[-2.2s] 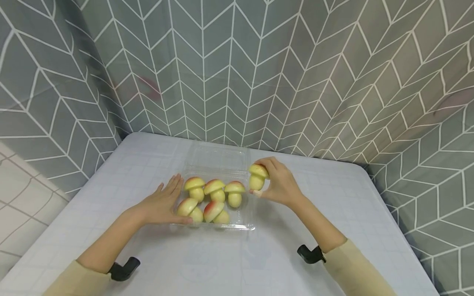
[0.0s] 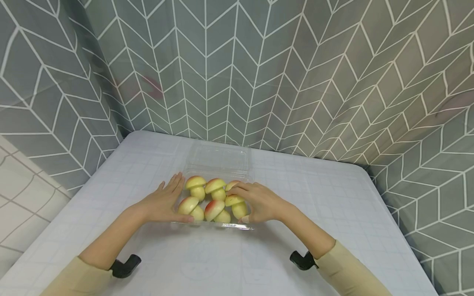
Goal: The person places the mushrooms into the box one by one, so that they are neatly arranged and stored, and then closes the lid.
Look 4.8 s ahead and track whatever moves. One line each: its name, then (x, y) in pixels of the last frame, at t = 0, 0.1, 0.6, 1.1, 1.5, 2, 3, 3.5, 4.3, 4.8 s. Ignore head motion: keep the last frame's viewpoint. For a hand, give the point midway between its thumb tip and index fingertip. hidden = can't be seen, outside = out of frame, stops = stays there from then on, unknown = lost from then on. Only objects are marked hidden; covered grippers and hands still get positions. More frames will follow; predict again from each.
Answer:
right hand: (231, 210) (231, 211) (233, 210) (234, 210) (234, 208) (236, 205) (241, 184) (255, 161) (259, 156) (255, 156)

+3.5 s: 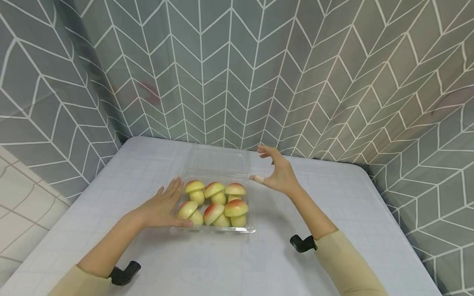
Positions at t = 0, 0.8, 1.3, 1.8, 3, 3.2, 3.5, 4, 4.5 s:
clear plastic box's hinged lid: (218, 160) (218, 160) (218, 160) (218, 161) (217, 159) (214, 178) (213, 194) (212, 198) (213, 200)
right hand: (253, 164) (257, 158) (253, 158) (256, 153) (260, 161) (258, 178) (253, 193) (251, 198) unknown

